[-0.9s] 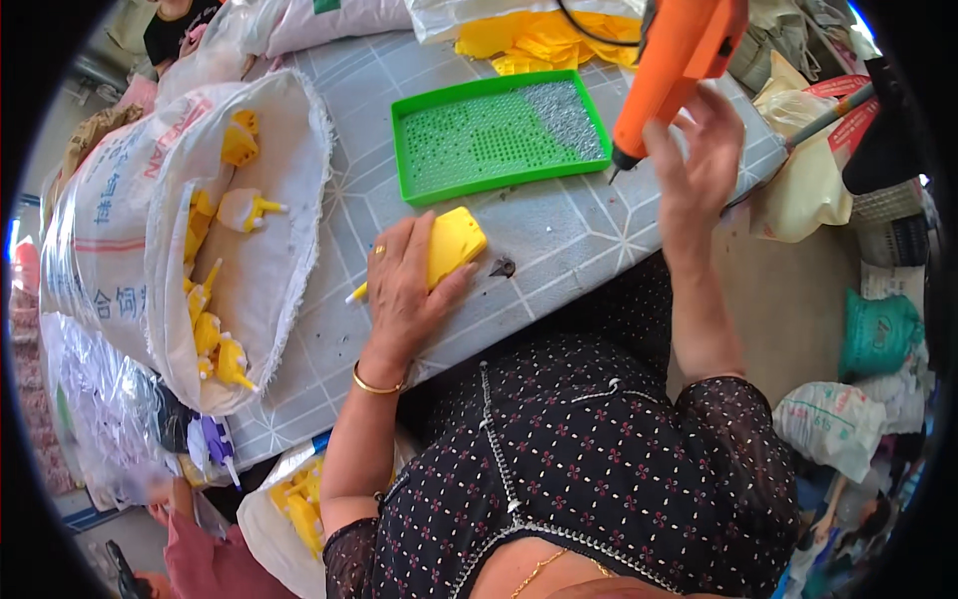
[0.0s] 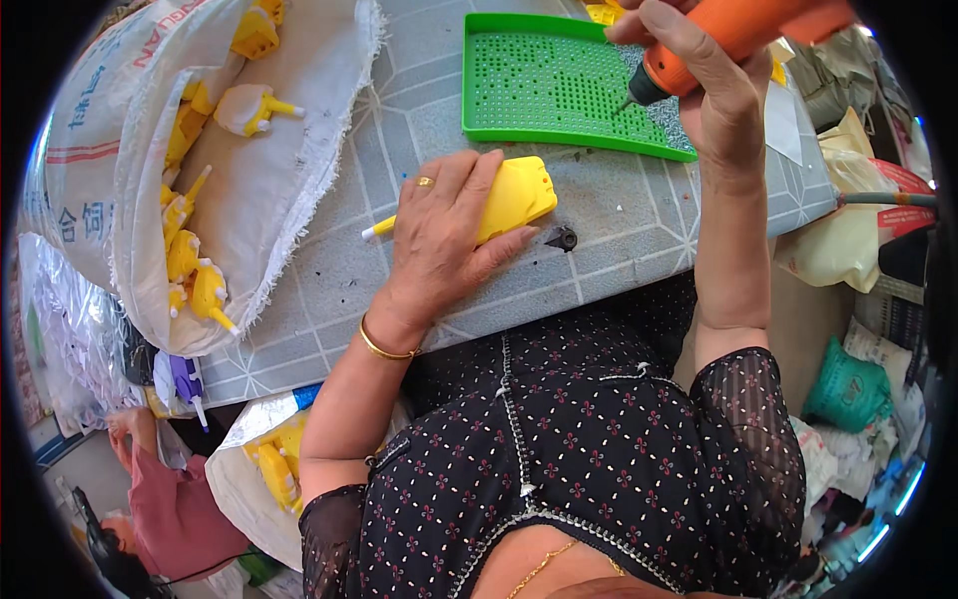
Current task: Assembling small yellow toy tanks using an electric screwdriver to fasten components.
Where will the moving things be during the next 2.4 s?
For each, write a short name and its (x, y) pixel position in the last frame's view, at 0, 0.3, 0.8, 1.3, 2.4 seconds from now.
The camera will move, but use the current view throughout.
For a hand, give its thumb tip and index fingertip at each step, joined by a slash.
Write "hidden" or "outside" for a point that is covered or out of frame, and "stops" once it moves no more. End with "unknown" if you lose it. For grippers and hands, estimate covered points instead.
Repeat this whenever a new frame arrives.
orange electric screwdriver: (726, 30) (673, 26) (662, 34) (704, 49) (694, 87)
right hand: outside (611, 2)/outside (618, 21)/outside (699, 6)/outside (619, 68)/(632, 27)

